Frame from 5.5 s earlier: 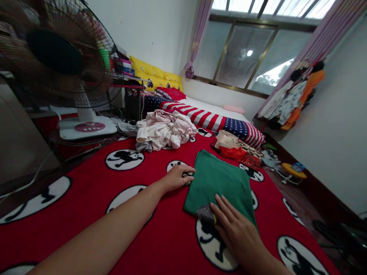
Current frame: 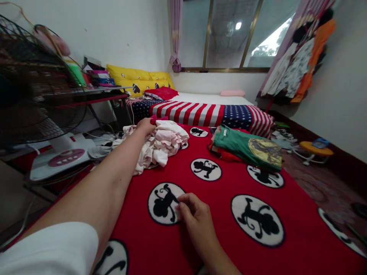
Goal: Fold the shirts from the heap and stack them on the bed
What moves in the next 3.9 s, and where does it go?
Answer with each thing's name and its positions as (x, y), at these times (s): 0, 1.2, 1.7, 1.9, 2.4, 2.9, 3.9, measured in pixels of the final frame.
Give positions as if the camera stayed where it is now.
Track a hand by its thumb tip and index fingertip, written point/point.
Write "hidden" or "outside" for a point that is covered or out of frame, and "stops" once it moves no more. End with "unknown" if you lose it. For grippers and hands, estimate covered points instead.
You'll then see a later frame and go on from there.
magenta T-shirt: (159, 119) (178, 204) (194, 202) (212, 209) (200, 216) (193, 211) (184, 217)
left hand: (157, 127)/(155, 122) outside (169, 202)/(165, 177) (169, 203)/(169, 182) (143, 174)/(143, 171) (161, 197)/(165, 183) (176, 227)/(181, 201)
right hand: (180, 204)/(176, 204) (189, 209)/(191, 184) (233, 189)/(234, 187) (276, 186)/(279, 190) (267, 181)/(274, 181) (241, 180)/(248, 176) (199, 215)/(202, 204)

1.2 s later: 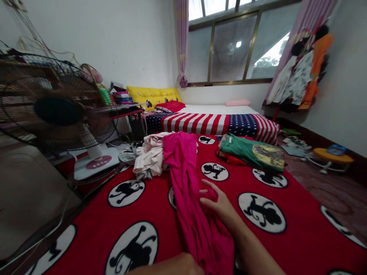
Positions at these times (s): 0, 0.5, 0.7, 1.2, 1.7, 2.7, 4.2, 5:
magenta T-shirt: (192, 199) (205, 200) (222, 207) (211, 211) (204, 207) (197, 211) (181, 194) (231, 223)
left hand: outside (184, 197)/(180, 177) (185, 197)/(183, 181) (164, 172)/(163, 170) (180, 189)/(182, 179) (192, 215)/(195, 194) (156, 170)/(153, 166) (188, 184)/(185, 183)
right hand: (202, 198)/(202, 181) (237, 184)/(239, 183) (276, 184)/(280, 187) (266, 177)/(273, 178) (244, 177)/(251, 174) (210, 201)/(212, 195) (200, 205)/(204, 194) (281, 181)/(277, 172)

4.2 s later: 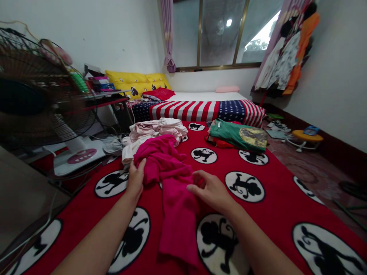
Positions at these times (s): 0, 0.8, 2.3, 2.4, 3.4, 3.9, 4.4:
magenta T-shirt: (172, 180) (221, 202) (199, 176) (200, 174) (199, 186) (200, 189) (202, 193)
left hand: (145, 159)/(142, 155) (177, 169)/(175, 169) (165, 175)/(161, 163) (169, 175)/(163, 163) unknown
right hand: (189, 186)/(193, 177) (262, 158)/(260, 150) (214, 164)/(213, 162) (202, 186)/(202, 181) (320, 259)/(304, 264) unknown

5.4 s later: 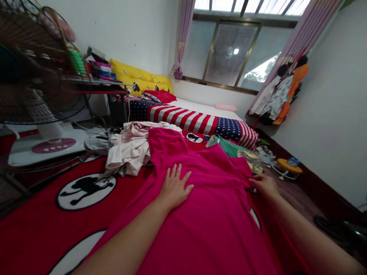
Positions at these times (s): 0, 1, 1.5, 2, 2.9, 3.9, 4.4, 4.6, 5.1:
magenta T-shirt: (198, 206) (185, 220) (185, 220) (183, 221) (182, 222) (179, 218) (195, 219) (202, 216) (204, 206)
left hand: (194, 185)/(191, 172) (187, 178)/(186, 166) (173, 163)/(175, 160) unknown
right hand: (250, 176)/(253, 177) (197, 179)/(199, 172) (194, 187)/(193, 179) (194, 186)/(192, 181) (193, 187)/(191, 180) (145, 143)/(154, 139) (178, 128)/(178, 131) (198, 141)/(196, 143) (200, 163)/(205, 162)

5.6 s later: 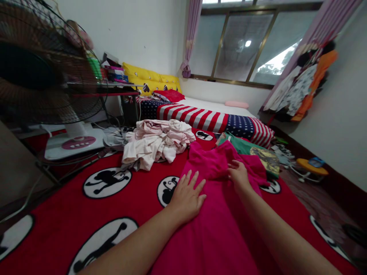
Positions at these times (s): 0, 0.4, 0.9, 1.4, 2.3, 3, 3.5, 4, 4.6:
magenta T-shirt: (219, 206) (225, 198) (219, 197) (223, 208) (224, 242) (236, 260) (232, 253) (229, 252) (222, 225)
left hand: (206, 195)/(206, 181) (208, 195)/(209, 183) (209, 196)/(208, 180) (207, 196)/(206, 179) (197, 259)/outside (217, 273)/(213, 257) outside outside (200, 217)/(196, 192)
right hand: (227, 168)/(231, 158) (203, 145)/(204, 141) (200, 141)/(200, 140) (214, 163)/(214, 155) outside unknown

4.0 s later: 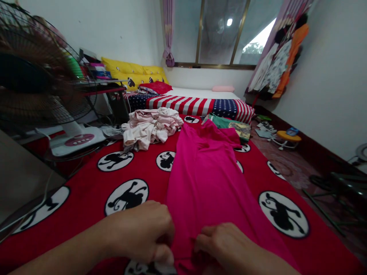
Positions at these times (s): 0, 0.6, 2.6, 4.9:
magenta T-shirt: (208, 183) (208, 178) (214, 174) (195, 175)
left hand: (170, 247)/(164, 248) (190, 173)/(186, 158) (208, 166)/(205, 154) (191, 135)/(191, 135)
right hand: (207, 266)/(198, 259) (201, 146)/(205, 139) (245, 128)/(245, 129) (204, 229)/(201, 225)

